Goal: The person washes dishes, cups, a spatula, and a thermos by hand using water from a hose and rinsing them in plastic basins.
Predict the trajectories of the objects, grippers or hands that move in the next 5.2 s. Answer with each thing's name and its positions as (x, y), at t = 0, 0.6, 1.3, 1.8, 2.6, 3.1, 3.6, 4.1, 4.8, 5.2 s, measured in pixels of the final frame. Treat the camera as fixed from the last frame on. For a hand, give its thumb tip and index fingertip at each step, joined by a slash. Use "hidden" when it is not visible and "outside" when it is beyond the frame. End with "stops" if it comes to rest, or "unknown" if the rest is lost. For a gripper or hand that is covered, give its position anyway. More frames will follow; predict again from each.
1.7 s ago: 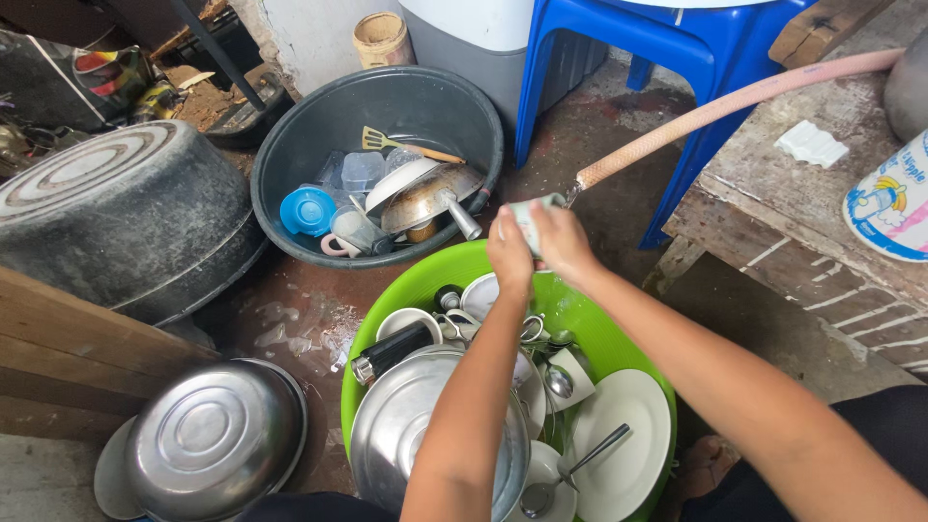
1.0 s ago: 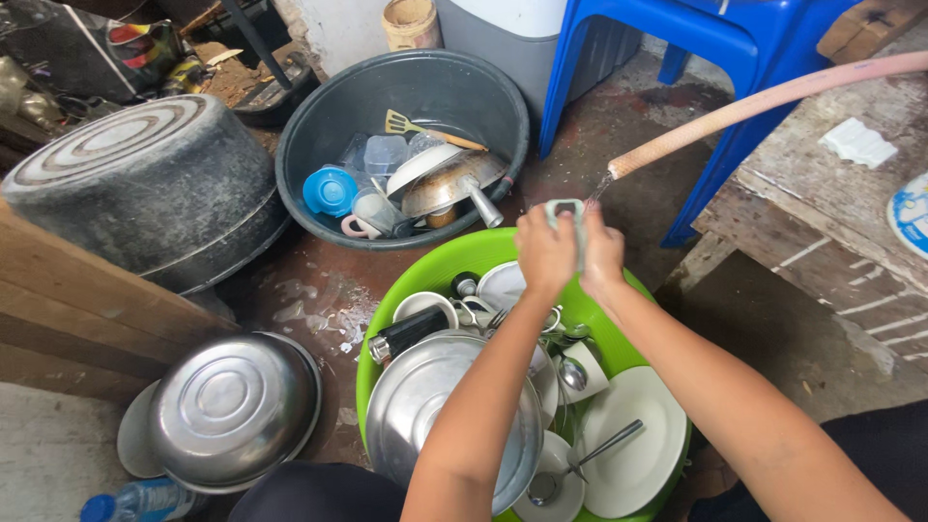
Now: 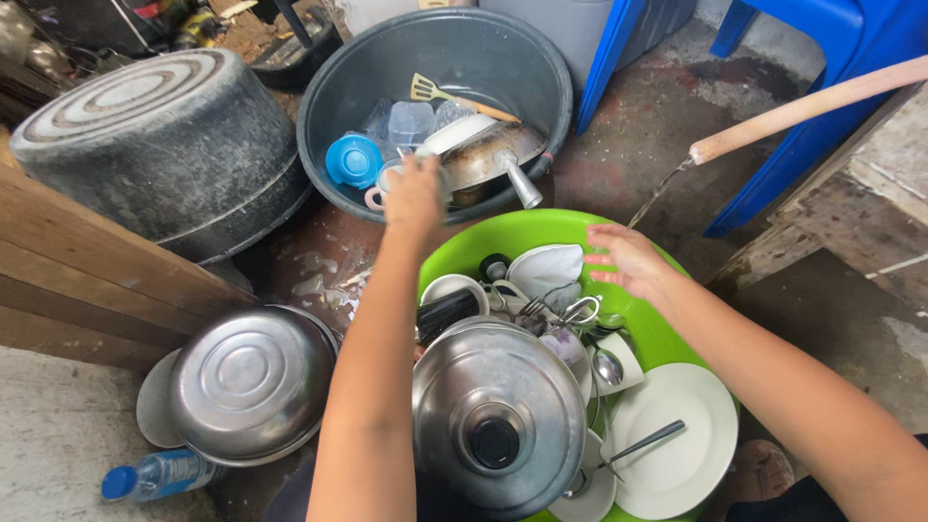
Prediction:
pale green mug: (413, 177) (373, 187) stops
small white squarish dish: (547, 273) (535, 274) (633, 259) (654, 251) (617, 238) (654, 272) (652, 252) (625, 234) (648, 247) (623, 257)
left hand: (432, 194)/(435, 152) (440, 200)/(427, 148) (613, 230)/(569, 199) (598, 265)/(568, 230) (582, 271)/(587, 257) (637, 213)/(629, 203) (583, 206)/(580, 230) (548, 209)/(568, 214) (568, 216)/(601, 202) (583, 228)/(571, 228)
right hand: (590, 239)/(587, 232) (575, 268)/(569, 255) (646, 237)/(626, 241) (658, 233)/(647, 232) (632, 230)/(619, 223) (646, 196)/(623, 210) (661, 203)/(669, 190) (606, 211)/(630, 215) (589, 233)/(593, 184) (631, 214)/(622, 205)

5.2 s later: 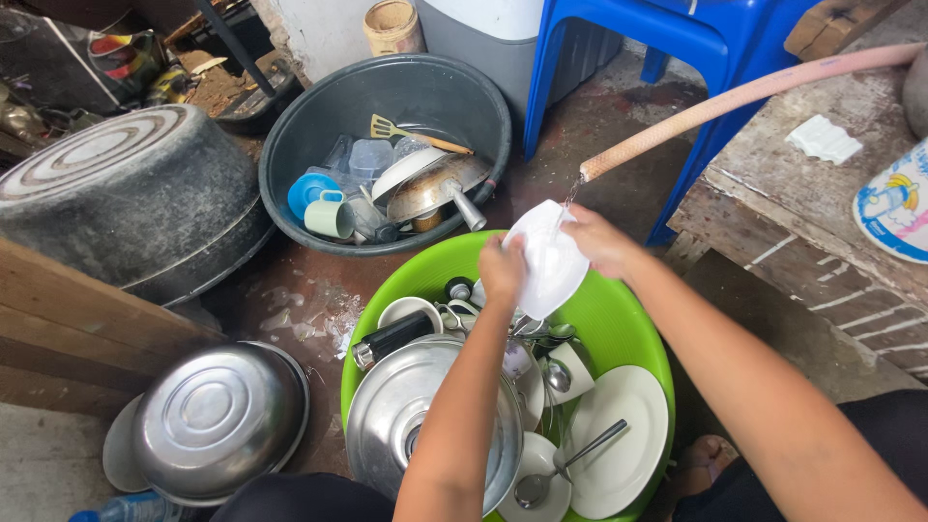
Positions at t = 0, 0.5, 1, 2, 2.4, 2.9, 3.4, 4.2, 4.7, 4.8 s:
small white squarish dish: (547, 260) (551, 237) (540, 256) (377, 211) (368, 212) stops
small white squarish dish: (480, 293) (480, 293) (480, 293) (480, 293) (498, 283) (513, 252) (529, 242) (532, 250) (533, 261) (543, 252)
left hand: (520, 238)/(512, 239) (557, 280)/(574, 244) (529, 229)/(513, 214) (379, 239)/(402, 202) (461, 273)/(482, 241) (499, 262)/(493, 236) (569, 252)/(542, 220) (560, 308)/(557, 266) (520, 228)/(520, 224) (530, 208)/(531, 210)
right hand: (559, 221)/(554, 214) (580, 210)/(573, 201) (561, 215)/(561, 230) (539, 246)/(527, 250) (540, 272)/(530, 257) (545, 252)/(552, 248) (575, 245)/(565, 252) (572, 242)/(564, 242) (561, 229)/(546, 233) (565, 221)/(550, 227)

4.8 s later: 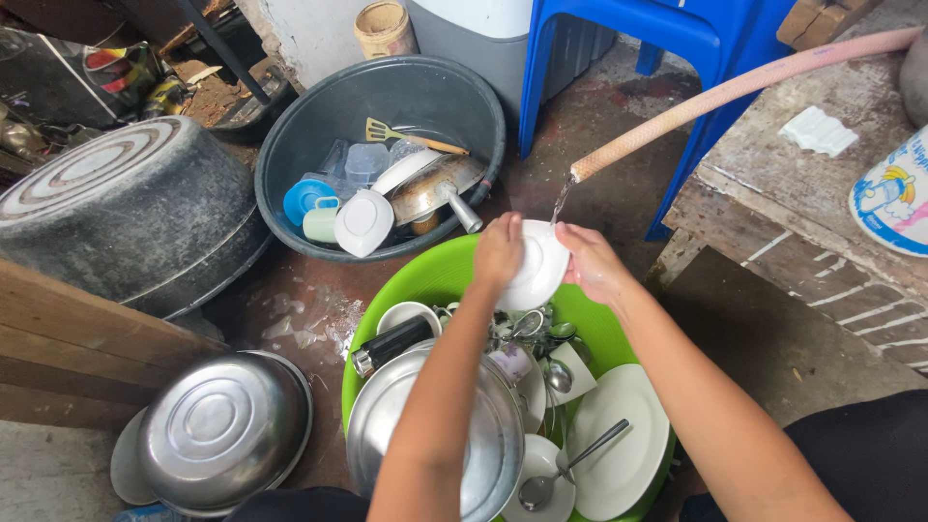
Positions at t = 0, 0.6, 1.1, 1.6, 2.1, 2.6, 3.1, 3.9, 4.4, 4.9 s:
small white squarish dish: (531, 265) (537, 252) (540, 245) (541, 257) (502, 263) (475, 275) (486, 290) (498, 274) (495, 285) (513, 266)
gray scrubbing cloth: hidden hidden hidden hidden hidden (551, 315) (469, 276) (454, 278) (539, 269) (594, 364)
left hand: (521, 219)/(522, 219) (500, 218)/(493, 234) (516, 228)/(518, 224) (506, 231)/(505, 253) (465, 255)/(462, 246) (447, 256)/(455, 251) (459, 259)/(475, 254) (443, 241)/(461, 234) (463, 244)/(475, 247) (472, 247)/(471, 244)
right hand: (556, 230)/(541, 236) (579, 210)/(561, 214) (531, 263)/(521, 255) (557, 220)/(567, 213) (548, 267)/(546, 239) (552, 296)/(551, 303) (477, 247)/(472, 238) (458, 243)/(448, 220) (549, 260)/(539, 276) (550, 233)/(535, 243)

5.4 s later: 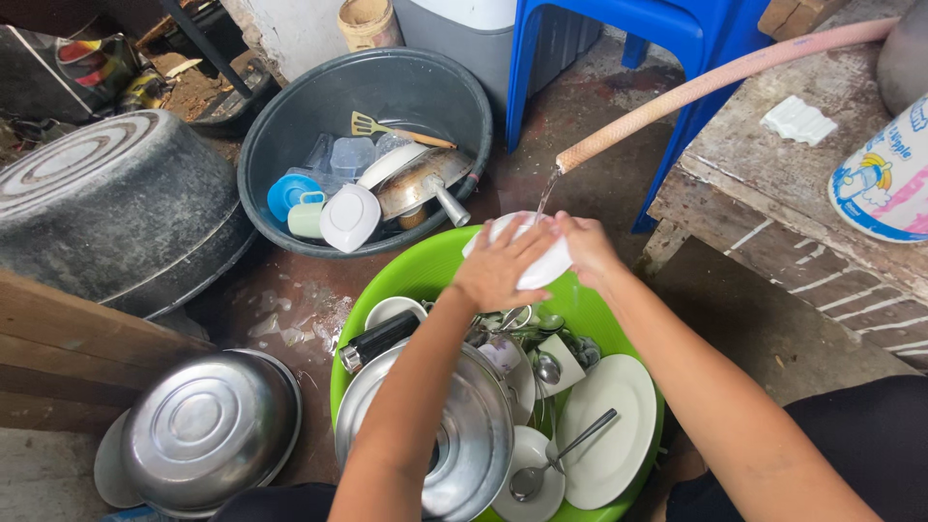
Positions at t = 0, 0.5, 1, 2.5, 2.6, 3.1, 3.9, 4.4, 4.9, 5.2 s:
small white squarish dish: (528, 251) (521, 259) (537, 278) (529, 238) (539, 239) (462, 224) (361, 163) stops
black steel thermos: (380, 339) (380, 339) (380, 339) (380, 339) (380, 339) (380, 339) (380, 339) (380, 339) (385, 345) (429, 281)
left hand: (546, 291)/(555, 226) (503, 256)/(499, 242) (490, 236)/(508, 248) (573, 241)/(560, 195) (554, 279)/(555, 216) (415, 262)/(394, 228) (343, 216)/(333, 213) (428, 282)/(425, 275) (379, 365)/(389, 332) (435, 292)/(444, 285)
right hand: (561, 212)/(544, 223) (526, 193)/(532, 207) (512, 260)/(497, 219) (566, 177)/(555, 195) (562, 183)/(553, 205) (488, 216)/(478, 225) (369, 209)/(367, 207) (493, 262)/(488, 265) (512, 238)/(506, 244) (528, 222)/(520, 227)

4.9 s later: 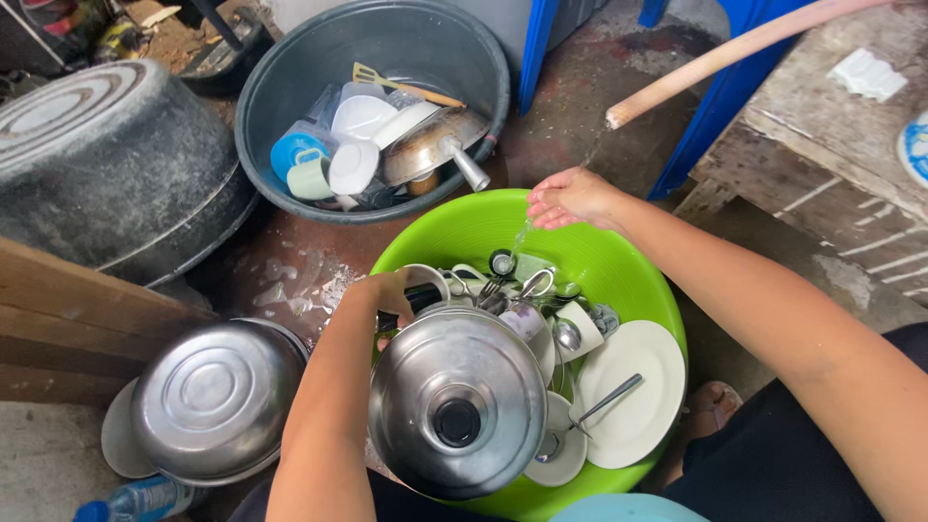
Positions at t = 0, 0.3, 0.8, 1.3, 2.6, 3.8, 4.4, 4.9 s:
black steel thermos: (413, 302) (460, 235) (604, 197) (583, 185) (598, 191) (589, 199) (585, 194) (577, 192)
left hand: (402, 324)/(408, 291) (463, 249)/(468, 242) (620, 206)/(614, 187) (549, 150)/(567, 155) (623, 223)/(571, 173) (589, 187)/(564, 180) (609, 218)/(567, 182) (595, 229)/(569, 195)
right hand: (541, 195)/(532, 201) (560, 177)/(550, 183) (582, 152)/(581, 144) (577, 148)/(590, 116) (606, 140)/(584, 151) (601, 137)/(581, 149) (594, 123)/(576, 144) (556, 166)/(558, 152)

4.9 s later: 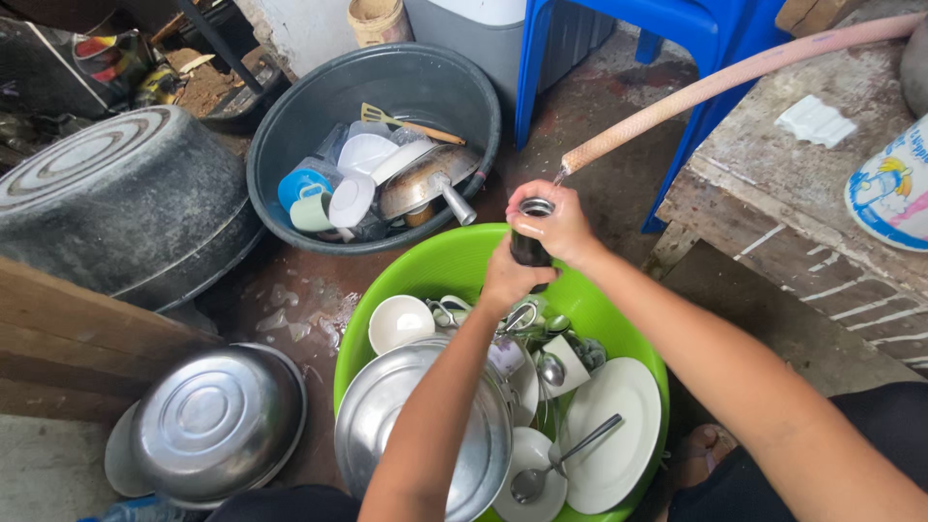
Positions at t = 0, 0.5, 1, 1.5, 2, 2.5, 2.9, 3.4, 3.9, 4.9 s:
black steel thermos: (532, 242) (534, 245) (527, 268) (528, 255) (522, 262) (532, 271) (532, 238) (544, 210) (507, 222) (486, 277)
black thermos cap: (488, 301) (488, 301) (488, 301) (488, 301) (488, 301) (488, 301) (488, 301) (488, 301) (502, 288) (543, 250)
left hand: (557, 277)/(534, 242) (520, 288)/(493, 223) (487, 249)/(480, 208) (486, 243)/(484, 214) (545, 300)/(511, 258) (559, 290)/(528, 248) (563, 243)/(546, 201) (544, 243)/(556, 183) (515, 251)/(517, 200) (505, 293)/(484, 251)
right hand: (511, 218)/(514, 204) (515, 257)/(537, 203) (508, 260)/(545, 230) (547, 239)/(520, 254) (504, 234)/(516, 220) (529, 205)/(518, 224) (521, 275)/(523, 265) (489, 285)/(482, 265) (497, 300)/(498, 297) (545, 220)/(525, 237)

